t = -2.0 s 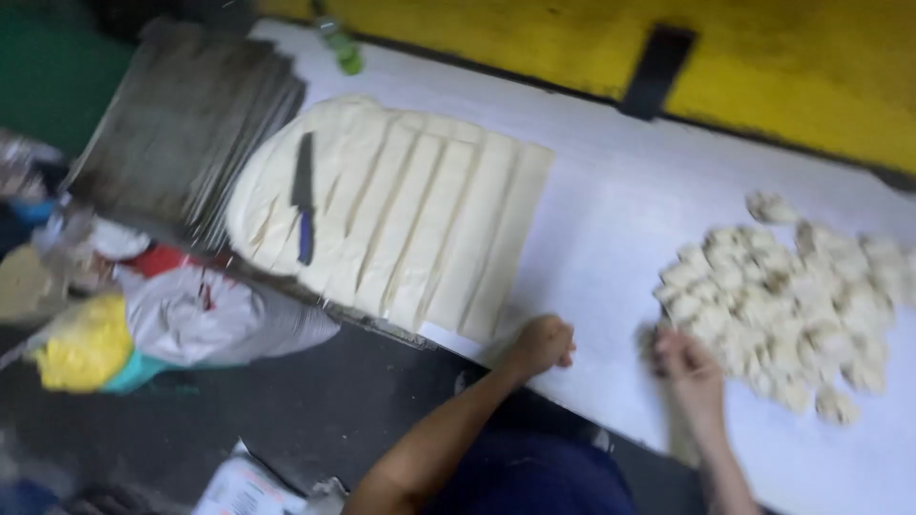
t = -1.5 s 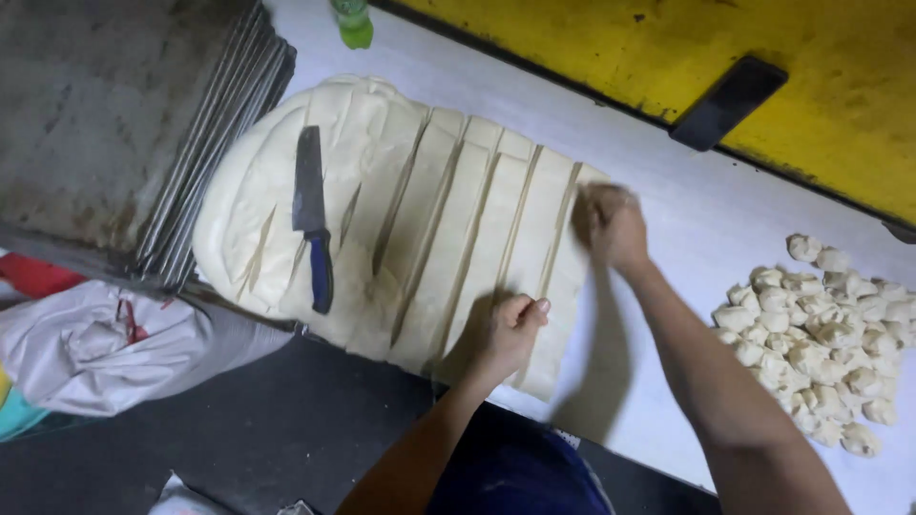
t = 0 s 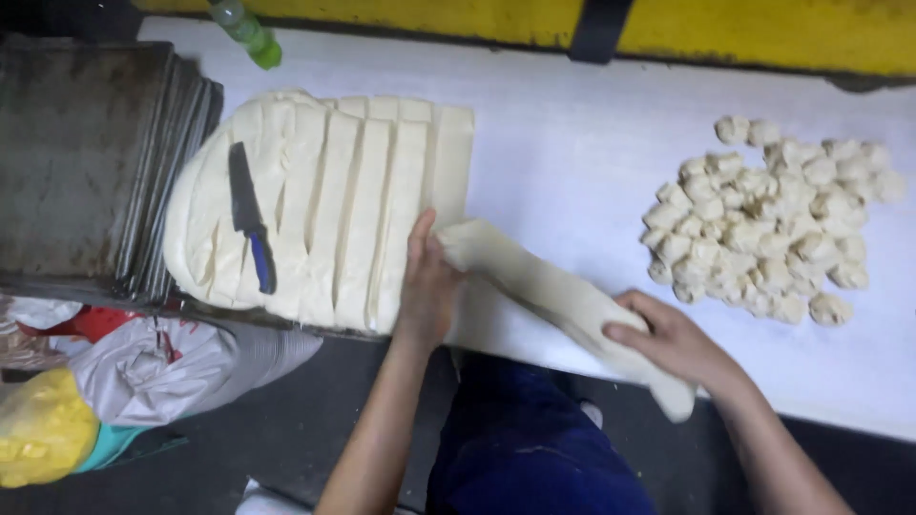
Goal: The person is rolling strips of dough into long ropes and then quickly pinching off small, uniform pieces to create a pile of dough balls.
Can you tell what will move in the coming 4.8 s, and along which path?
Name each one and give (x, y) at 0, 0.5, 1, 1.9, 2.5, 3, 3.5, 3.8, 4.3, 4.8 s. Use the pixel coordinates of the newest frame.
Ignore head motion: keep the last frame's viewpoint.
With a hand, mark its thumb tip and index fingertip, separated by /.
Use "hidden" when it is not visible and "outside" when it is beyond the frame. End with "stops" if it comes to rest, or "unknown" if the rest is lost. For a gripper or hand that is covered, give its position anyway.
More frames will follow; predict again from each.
long dough strip: (565, 300) (590, 293) (568, 279) (551, 280) (477, 253) (464, 248) (467, 262) (482, 280) (472, 268) (456, 253)
left hand: (422, 239)/(425, 215) (540, 244)/(549, 214) (516, 237)/(509, 214) (566, 280)/(582, 270) (548, 262)/(527, 266) (547, 272)/(548, 243) (557, 285)/(547, 253) (594, 319)/(592, 277) (579, 324)/(582, 282) (598, 262)/(573, 241)
right hand: (605, 329)/(604, 309) (539, 279)/(546, 246) (519, 275)/(547, 236) (601, 297)/(603, 292) (549, 299)/(570, 277) (555, 277)/(567, 250) (562, 284)/(571, 261) (615, 315)/(631, 287) (602, 277)/(596, 291) (525, 383)/(509, 369)

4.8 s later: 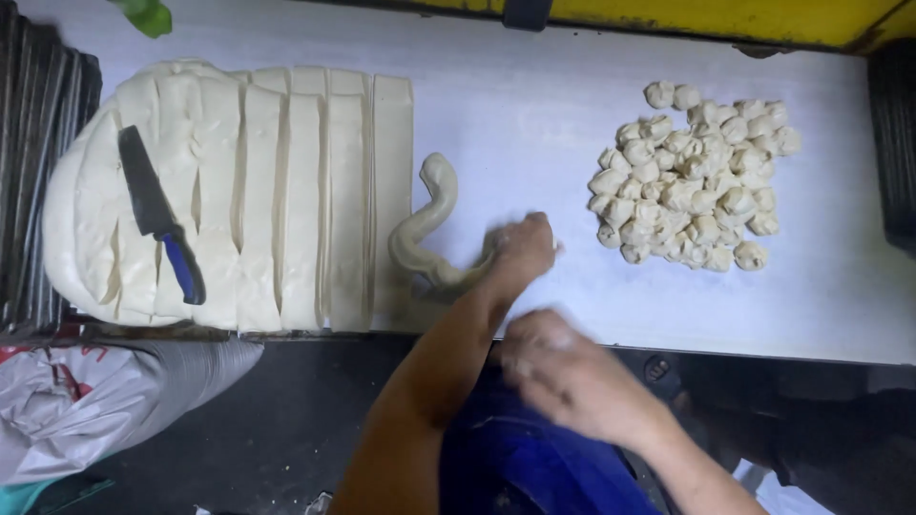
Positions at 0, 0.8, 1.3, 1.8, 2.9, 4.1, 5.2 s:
long dough strip: (415, 250) (421, 242) (414, 242) (420, 240) (418, 236) (476, 278) (460, 270)
small dough ball: (518, 365) (557, 179) stops
left hand: (560, 244)/(532, 226) (531, 237)/(530, 243) (511, 276)/(509, 247) (501, 263)/(490, 240) (496, 261)/(490, 252) (560, 292)/(556, 264) (535, 285)/(529, 272)
right hand: (515, 378)/(496, 366) (541, 328)/(528, 327) (516, 239)/(513, 254) (563, 197)/(566, 190) (494, 226)/(496, 245) (573, 290)/(579, 265) (538, 263)/(532, 269)

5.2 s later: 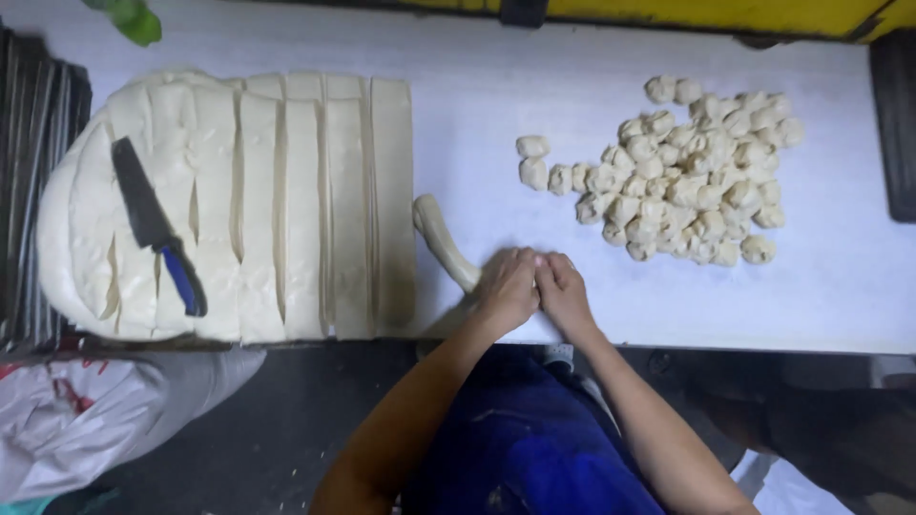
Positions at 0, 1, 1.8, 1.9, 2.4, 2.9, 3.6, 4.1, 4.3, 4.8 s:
long dough strip: (461, 267) (453, 255) (445, 245) (455, 239) (434, 222) (484, 244) (473, 246) (511, 233) (498, 242) (497, 221)
left hand: (538, 281)/(531, 268) (539, 267)/(531, 251) (535, 262)/(528, 252) (531, 250)/(529, 254) (488, 251)/(481, 235) (563, 240)/(553, 243) (535, 266)/(537, 246) (513, 245)/(511, 229) (502, 250)/(504, 235) (513, 218)/(508, 224)
right hand: (540, 258)/(534, 263) (533, 232)/(535, 246) (530, 229)/(527, 243) (549, 240)/(546, 255) (492, 222)/(490, 244) (554, 343)/(544, 346) (541, 229)/(539, 233) (626, 215)/(645, 175) (514, 221)/(511, 230) (521, 343)/(510, 337)

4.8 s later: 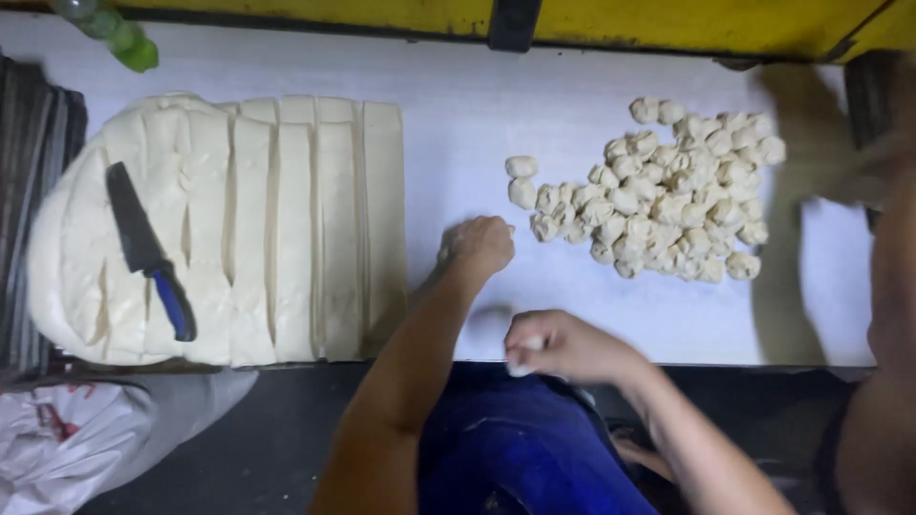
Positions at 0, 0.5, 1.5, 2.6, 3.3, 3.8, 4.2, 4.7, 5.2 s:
long dough strip: (487, 240) (462, 271) (487, 273) (461, 188) hidden hidden hidden hidden hidden
long dough strip: (338, 239) (338, 239) (338, 239) (338, 239) (338, 239) (338, 239) (338, 239) (319, 212) (339, 298)
small dough ball: (521, 166) (521, 166) (521, 166) (521, 166) (595, 160) hidden hidden hidden hidden
small dough ball: (522, 193) (522, 193) (522, 193) (522, 193) (574, 179) hidden hidden hidden hidden
left hand: (502, 237)/(497, 243) (466, 272)/(462, 259) (482, 295)/(477, 243) (466, 181)/(459, 199) (590, 163)/(592, 125) (517, 314)/(485, 306) (399, 273)/(401, 273) (315, 114)/(333, 126) (387, 363)/(420, 346)
right hand: (512, 362)/(500, 356) (461, 250)/(465, 253) (505, 291)/(512, 248) (418, 393)/(418, 394) (609, 211)/(627, 191) (544, 209)/(538, 206) (338, 161)/(336, 156) (325, 147)/(331, 107) (336, 300)/(336, 241)

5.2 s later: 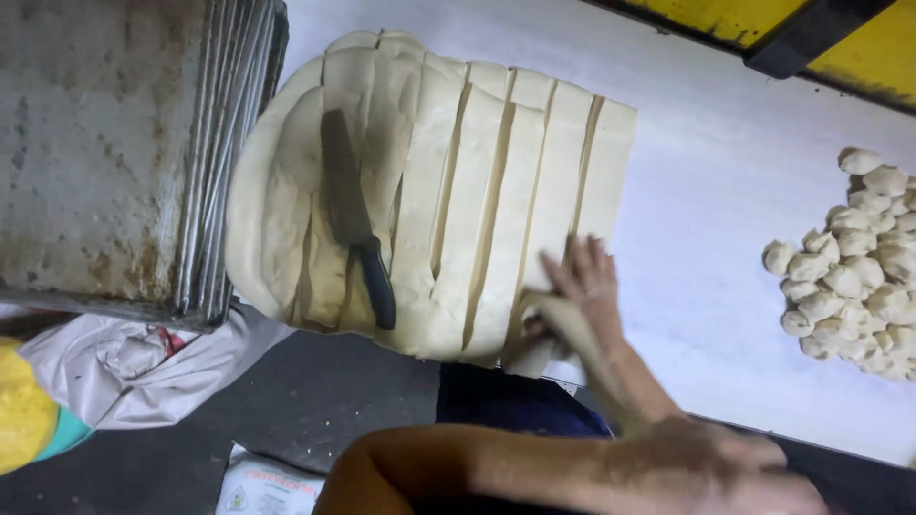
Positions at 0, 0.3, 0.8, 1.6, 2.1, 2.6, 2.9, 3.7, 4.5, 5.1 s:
long dough strip: (587, 343) (644, 447) (754, 370) (743, 354) (776, 356) (664, 342) (611, 300) (637, 314) (614, 327) (602, 312)
left hand: (782, 509)/(785, 480) (913, 434)/(886, 410) (692, 369)/(640, 321) (697, 321)/(684, 290) (793, 359)/(796, 333) (690, 371)/(705, 328) (729, 337)/(688, 326) (725, 315)/(732, 281) (726, 392)/(735, 366) (741, 337)/(727, 326)
right hand: (530, 317)/(552, 258) (565, 418)/(559, 393) (795, 403)/(799, 363) (670, 339)/(687, 302) (775, 401)/(817, 365) (685, 393)/(722, 342) (697, 362)/(711, 334) (736, 311)/(734, 280) (752, 360)/(734, 360) outside

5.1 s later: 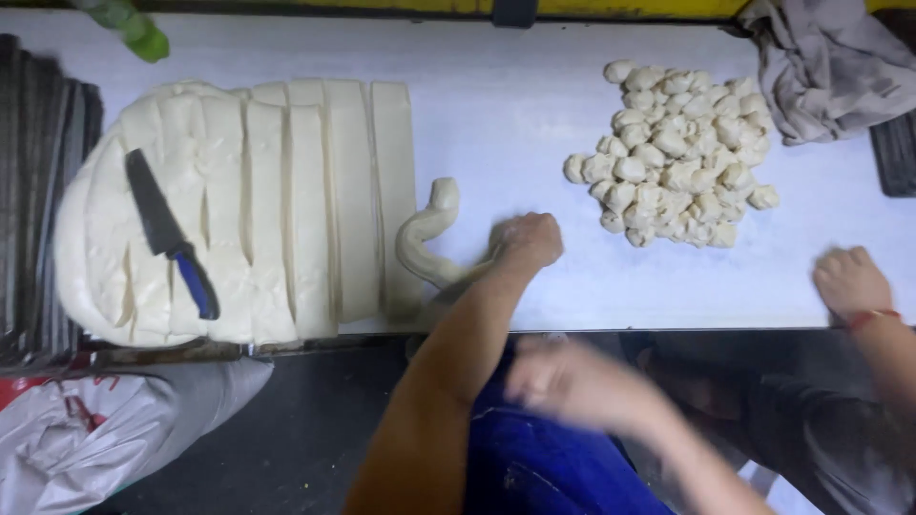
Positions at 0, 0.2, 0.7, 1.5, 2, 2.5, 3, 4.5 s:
long dough strip: (426, 257) (421, 254) (420, 251) (413, 241) (414, 239) (413, 236) (417, 236) (488, 260)
small dough ball: hidden hidden hidden (544, 237) (540, 147) stops
left hand: (543, 239)/(544, 238) (549, 284)/(540, 241) (546, 252)/(541, 242) (525, 238)/(524, 232) (488, 265)/(484, 245) (505, 239)/(491, 222) (499, 257)/(497, 252) (562, 279)/(564, 255)
right hand: (519, 396)/(515, 401) (576, 233)/(598, 224) (548, 236)/(547, 251) (533, 234)/(530, 254) (496, 232)/(496, 254) (521, 225)/(525, 223) (504, 227)/(504, 244) (585, 252)/(584, 241)

